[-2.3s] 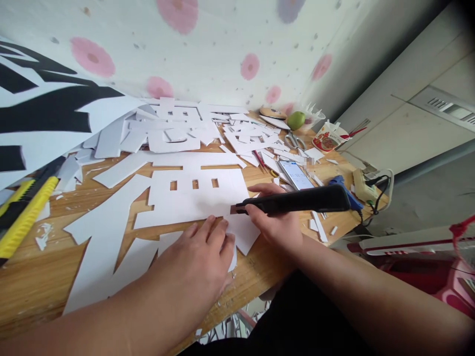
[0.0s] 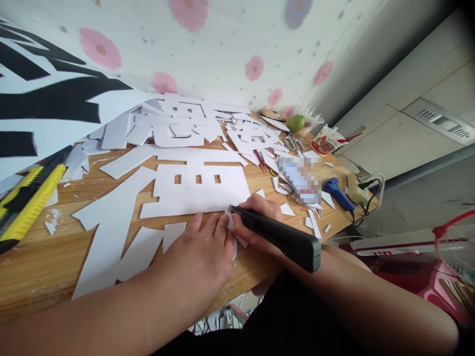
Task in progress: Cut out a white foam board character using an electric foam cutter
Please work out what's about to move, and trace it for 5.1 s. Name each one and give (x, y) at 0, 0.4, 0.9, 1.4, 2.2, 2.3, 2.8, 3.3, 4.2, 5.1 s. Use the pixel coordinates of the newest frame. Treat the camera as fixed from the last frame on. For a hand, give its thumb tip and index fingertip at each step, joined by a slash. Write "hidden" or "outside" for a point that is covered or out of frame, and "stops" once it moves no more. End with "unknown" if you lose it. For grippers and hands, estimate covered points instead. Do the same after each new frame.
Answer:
black utility knife: (275, 233) (295, 221) (283, 213) (272, 203) (295, 182) (296, 185) (276, 172) (273, 173) (279, 174) (302, 186)
left hand: (227, 258)/(233, 229) (230, 262)/(233, 228) (224, 259)/(233, 228) (226, 263)/(233, 229) (226, 258)/(231, 232) (225, 260)/(231, 234) (224, 253)/(233, 233) (226, 251)/(233, 233) (233, 272)/(234, 235) (230, 297)/(236, 238)
right hand: (234, 218)/(246, 222) (242, 208)/(250, 206) (238, 211)/(246, 208) (235, 208)/(245, 208) (261, 196)/(255, 181) (260, 195)/(251, 183) (239, 190)/(248, 193) (239, 189)/(248, 192) (237, 190)/(250, 196) (254, 193)/(266, 201)

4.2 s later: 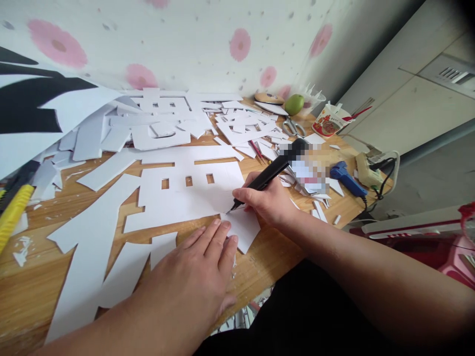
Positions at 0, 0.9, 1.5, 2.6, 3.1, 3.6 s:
white foam board character: (180, 203) (181, 201) (177, 200) (181, 211) (186, 262) (153, 321)
black utility knife: (270, 173) (303, 184) (354, 264) (388, 278) stops
left hand: (235, 279)/(232, 240) (232, 308)/(235, 243) (213, 257)/(232, 239) (233, 251)/(222, 231) (237, 328)/(223, 295) unknown
right hand: (229, 191)/(245, 196) (249, 192)/(264, 198) (243, 223)/(236, 211) (257, 216)/(249, 201) (285, 278)/(266, 205) (284, 324)/(260, 201)

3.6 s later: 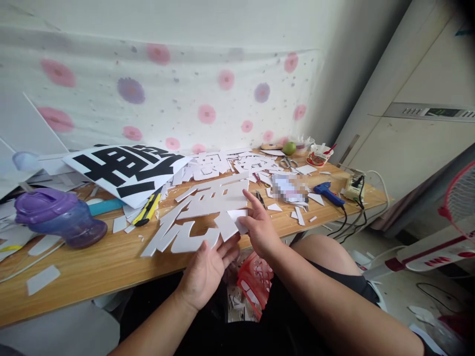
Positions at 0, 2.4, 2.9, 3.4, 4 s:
white foam board character: (205, 206) (218, 159) stops
left hand: (206, 236)/(227, 224) (227, 181)/(224, 175) (226, 182)/(228, 185) unknown
right hand: (239, 220)/(242, 192) (238, 173)/(240, 165) (240, 174)/(242, 166) stops

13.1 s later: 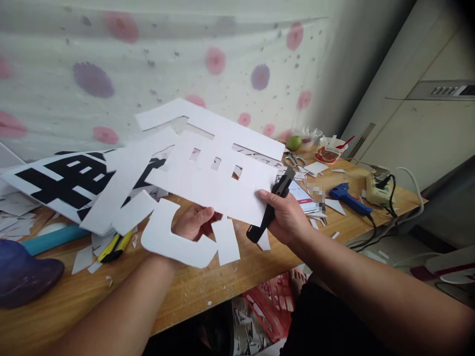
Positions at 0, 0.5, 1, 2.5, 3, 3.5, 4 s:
white foam board character: (202, 181) (224, 150) (215, 154) hidden hidden (204, 154) (205, 157)
black utility knife: (272, 206) (272, 194) (272, 201) (245, 214) (244, 208) stops
left hand: (217, 210)/(221, 214) (220, 231)/(227, 197) (204, 197)/(196, 188) unknown
right hand: (257, 191)/(259, 182) (265, 174)/(268, 170) (258, 201)/(256, 204) (232, 227)/(233, 214) (293, 176)/(288, 174) (272, 193)/(265, 191) (321, 183)/(315, 184)

